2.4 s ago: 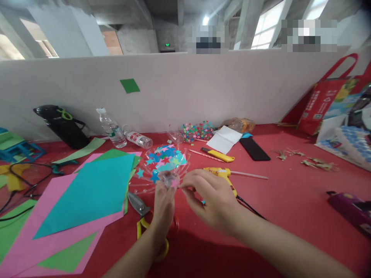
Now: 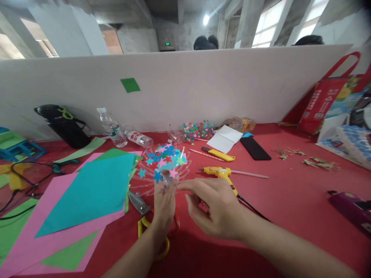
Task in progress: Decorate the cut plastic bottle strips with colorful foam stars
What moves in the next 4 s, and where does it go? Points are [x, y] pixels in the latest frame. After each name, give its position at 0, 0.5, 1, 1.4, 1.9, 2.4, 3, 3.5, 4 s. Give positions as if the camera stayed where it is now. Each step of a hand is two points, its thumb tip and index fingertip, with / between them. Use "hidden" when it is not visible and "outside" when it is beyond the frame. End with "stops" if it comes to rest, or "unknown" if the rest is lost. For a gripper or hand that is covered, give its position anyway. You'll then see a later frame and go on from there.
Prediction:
right hand: [191, 198]/[178, 192] [207, 176]/[200, 178] [186, 194]/[177, 192] [189, 190]/[181, 189] [183, 199]/[176, 198] [181, 197]/[173, 195] [188, 195]/[180, 201] [193, 190]/[181, 195] [195, 186]/[183, 182]

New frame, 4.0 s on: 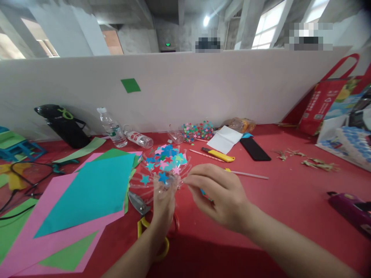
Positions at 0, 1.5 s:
right hand: [195, 187]/[183, 183] [189, 187]/[183, 191]

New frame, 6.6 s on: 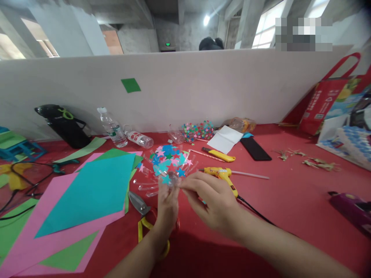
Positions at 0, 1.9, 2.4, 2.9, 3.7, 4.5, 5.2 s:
cut plastic bottle with foam stars: [168, 170] [182, 182] [184, 177] [182, 176] [182, 174] stops
right hand: [188, 192]/[177, 190] [202, 151]/[193, 162] [197, 154]/[191, 162] [192, 161]/[189, 162] [200, 151]/[199, 152] [192, 164]/[189, 158] [189, 170]/[183, 166]

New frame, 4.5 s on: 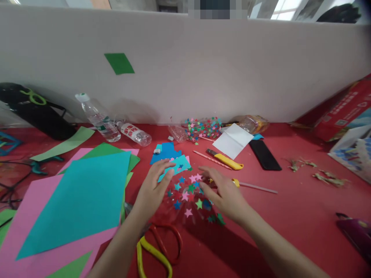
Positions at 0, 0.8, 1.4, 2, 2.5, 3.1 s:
cut plastic bottle with foam stars: [188, 197] [188, 194] [195, 193] [213, 195] [208, 185] [205, 173]
left hand: [172, 172]/[175, 168] [176, 161]/[177, 163] unknown
right hand: [201, 184]/[197, 172] [198, 192]/[190, 184] [208, 185]/[191, 172] [240, 175]/[227, 167] [228, 196]/[229, 192] [228, 190]/[227, 186]

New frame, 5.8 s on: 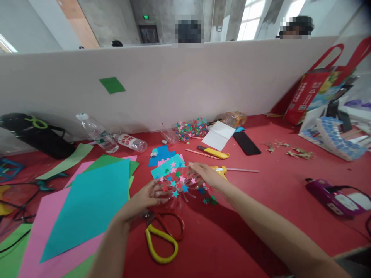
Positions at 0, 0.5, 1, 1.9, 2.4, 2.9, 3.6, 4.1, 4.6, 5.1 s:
small blue foam star: hidden hidden hidden hidden hidden hidden [201, 188] [201, 202] [204, 199] [206, 196]
left hand: [163, 200]/[166, 182] [163, 202]/[167, 185] [156, 178]/[153, 177] [149, 181]/[147, 178] [149, 176]/[148, 179] [187, 213]/[190, 212] [204, 218]/[205, 216] [203, 207]/[200, 211] [199, 209]/[199, 216] [186, 231]/[198, 220]
right hand: [189, 163]/[187, 170] [191, 161]/[189, 168] [221, 171]/[217, 170] [218, 176]/[217, 176] [221, 178]/[218, 178] [206, 192]/[208, 193] [206, 188]/[206, 191] [206, 201]/[207, 207] [209, 198]/[208, 203] [211, 196]/[210, 202]

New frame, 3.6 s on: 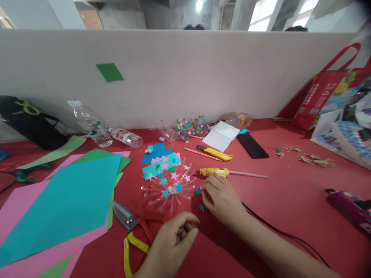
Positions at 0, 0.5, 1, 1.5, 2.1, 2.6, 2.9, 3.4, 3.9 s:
yellow hot glue gun: [217, 173] [217, 173] [217, 173] [217, 173] [217, 173] [217, 173] [217, 173] [223, 162] [229, 199]
small blue foam star: [198, 192] [195, 208] [199, 204] [202, 200] [197, 205] [194, 216] [192, 223] [191, 227] [168, 210]
left hand: [197, 230]/[200, 227] [197, 214]/[194, 220] [193, 218]/[193, 227] [174, 246]/[191, 232] [177, 230]/[180, 235] [193, 215]/[188, 230] [192, 219]/[187, 230] [191, 229]/[189, 237] [165, 212]/[164, 221]
right hand: [204, 192]/[202, 196] [202, 207]/[202, 215] [206, 204]/[204, 211] [208, 202]/[207, 209] [203, 206]/[201, 214] [195, 222]/[197, 225] [212, 186]/[218, 188] [225, 166]/[225, 171] [217, 215]/[211, 214]

